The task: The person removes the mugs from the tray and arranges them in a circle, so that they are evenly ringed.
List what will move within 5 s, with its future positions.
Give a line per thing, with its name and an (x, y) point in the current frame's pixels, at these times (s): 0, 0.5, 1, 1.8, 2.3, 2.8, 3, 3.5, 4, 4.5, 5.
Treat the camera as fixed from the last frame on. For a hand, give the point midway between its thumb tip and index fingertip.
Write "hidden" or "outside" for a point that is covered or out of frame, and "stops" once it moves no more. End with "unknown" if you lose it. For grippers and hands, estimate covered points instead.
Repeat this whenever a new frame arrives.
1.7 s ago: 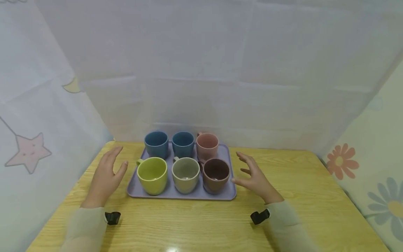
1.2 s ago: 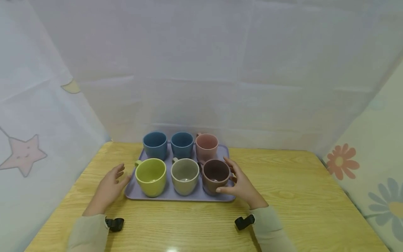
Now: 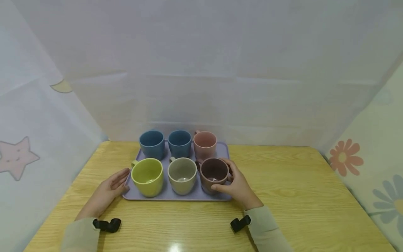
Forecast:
brown mug: (214, 175) (216, 176) (236, 171) (265, 154) (280, 149) (286, 149) stops
right hand: (211, 172) (213, 172) (234, 166) (265, 152) (281, 145) (286, 145) (286, 144) (286, 145) (288, 145) (277, 151) (220, 160)

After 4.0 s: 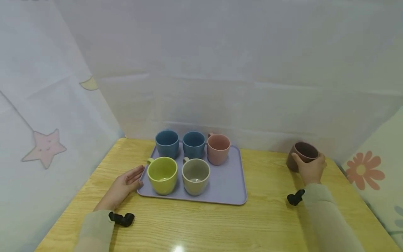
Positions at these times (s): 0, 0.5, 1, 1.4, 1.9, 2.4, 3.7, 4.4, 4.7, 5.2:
light gray mug: (196, 176) (196, 176) (196, 176) (196, 176) (196, 176) (196, 177) (204, 179) (224, 169) (237, 164) (254, 159)
right hand: (303, 153) (291, 157) (235, 163) (207, 170) (196, 173) (194, 172) (201, 173) (223, 162) (236, 156) (254, 151)

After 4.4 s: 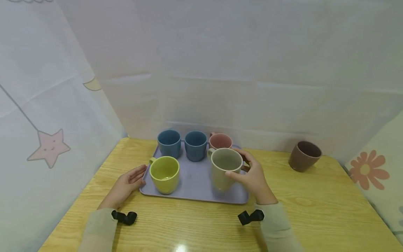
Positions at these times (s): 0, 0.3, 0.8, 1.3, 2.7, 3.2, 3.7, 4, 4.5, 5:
light gray mug: (225, 169) (238, 163) (256, 159) (270, 159) (282, 162) (285, 160) stops
right hand: (224, 161) (238, 155) (256, 150) (271, 151) (284, 157) (287, 157) (289, 158) (289, 157) (292, 151) (256, 148)

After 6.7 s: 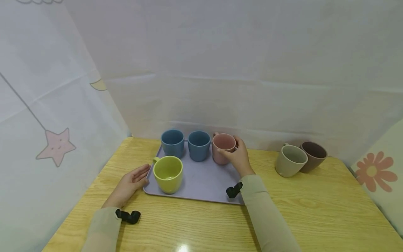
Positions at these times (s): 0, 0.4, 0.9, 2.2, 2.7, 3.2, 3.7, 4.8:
pink mug: (224, 148) (224, 148) (225, 151) (240, 162) (256, 166) (267, 168) (272, 172) (281, 177)
right hand: (221, 142) (220, 143) (221, 145) (238, 155) (254, 159) (265, 162) (272, 165) (282, 172)

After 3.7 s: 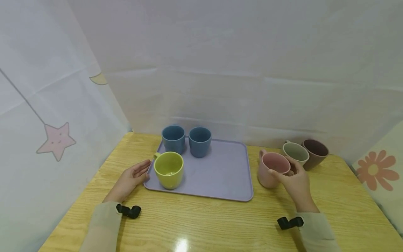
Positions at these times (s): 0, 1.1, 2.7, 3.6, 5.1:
pink mug: (273, 169) (283, 174) stops
right hand: (273, 163) (283, 169) (281, 166) (197, 164) (165, 165)

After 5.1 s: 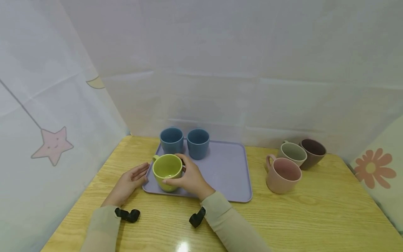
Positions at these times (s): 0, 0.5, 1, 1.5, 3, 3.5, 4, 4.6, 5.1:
yellow-green mug: (167, 172) (171, 173) (179, 174) (190, 174) (275, 147) (306, 148) (333, 156) (338, 167) (339, 173)
right hand: (163, 167) (166, 169) (174, 170) (184, 169) (273, 142) (306, 143) (332, 151) (339, 159) (339, 164)

